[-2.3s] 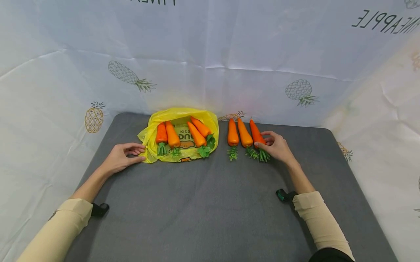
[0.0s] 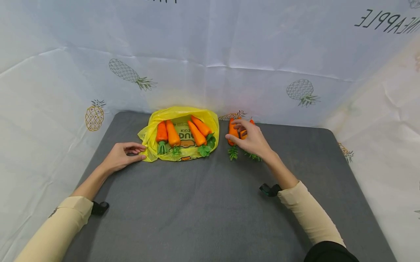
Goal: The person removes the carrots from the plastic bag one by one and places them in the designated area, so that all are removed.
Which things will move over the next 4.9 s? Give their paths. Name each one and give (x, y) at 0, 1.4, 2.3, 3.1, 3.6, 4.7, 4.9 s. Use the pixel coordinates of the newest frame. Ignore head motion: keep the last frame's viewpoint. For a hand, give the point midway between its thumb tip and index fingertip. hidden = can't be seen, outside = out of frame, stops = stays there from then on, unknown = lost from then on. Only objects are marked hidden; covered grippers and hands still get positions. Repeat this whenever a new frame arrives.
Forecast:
orange carrot with broad leaves: (202, 127) (202, 127) (201, 126) (199, 125) (201, 126) (222, 125) (229, 125)
right hand: (230, 130) (202, 135) (201, 130) (203, 129) (205, 129) (229, 130) (238, 129)

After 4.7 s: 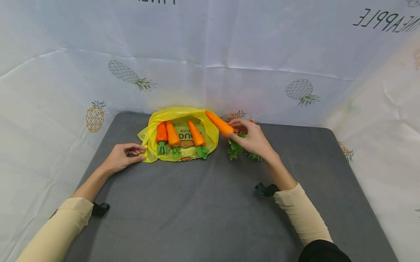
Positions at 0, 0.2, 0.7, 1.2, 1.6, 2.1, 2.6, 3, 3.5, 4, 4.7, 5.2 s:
orange carrot with broad leaves: (221, 125) (228, 125) (248, 126) (264, 127) (267, 132) stops
right hand: (229, 130) (237, 130) (257, 130) (273, 132) (276, 136) (273, 139) (273, 139) (274, 136) (269, 130) (252, 128) (227, 131) (210, 136)

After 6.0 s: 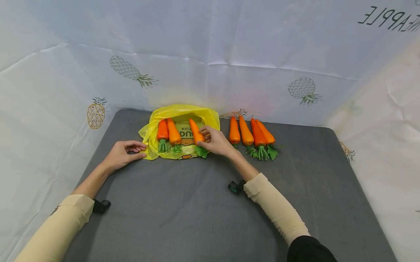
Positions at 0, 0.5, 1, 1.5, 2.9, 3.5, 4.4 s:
orange carrot with broad leaves: (197, 132) (197, 132) (195, 133) (196, 133) (210, 131) (233, 123) (273, 121)
left hand: (144, 152) (142, 147) (140, 142) (141, 132) (136, 131) stops
right hand: (197, 138) (195, 139) (197, 138) (198, 139) (215, 138) (238, 130) (279, 128)

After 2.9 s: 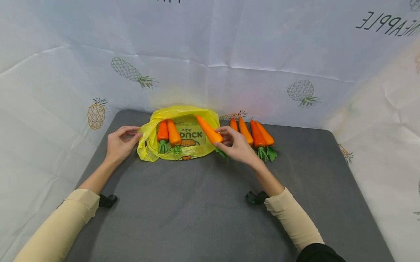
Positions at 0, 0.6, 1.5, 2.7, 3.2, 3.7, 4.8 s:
orange carrot with broad leaves: (210, 132) (233, 125) (272, 123) (285, 131) (285, 135) stops
left hand: (137, 132) (138, 132) (137, 133) (140, 142) (140, 145) stops
right hand: (215, 139) (238, 132) (277, 129) (291, 136) (291, 139) (291, 141) (287, 143)

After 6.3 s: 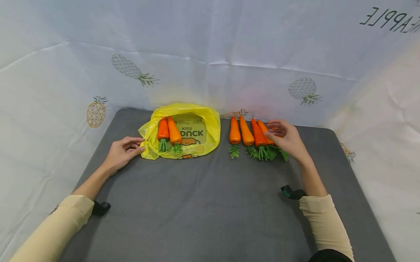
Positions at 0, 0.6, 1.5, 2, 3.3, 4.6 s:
orange carrot with frilly leaves: (175, 132) (175, 132) (175, 132) (175, 132) (176, 131) (203, 137)
right hand: (267, 128) (232, 132) (191, 133) (175, 134) (172, 137) (204, 145)

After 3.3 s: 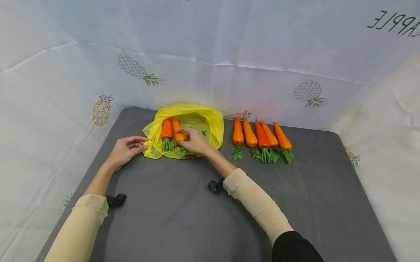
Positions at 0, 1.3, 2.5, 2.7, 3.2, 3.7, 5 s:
orange carrot with frilly leaves: (179, 131) (207, 137) (242, 164) (241, 172) (238, 175) (235, 170) (233, 170)
right hand: (175, 137) (207, 146) (244, 176) (242, 182) (239, 184) (233, 181) (233, 168)

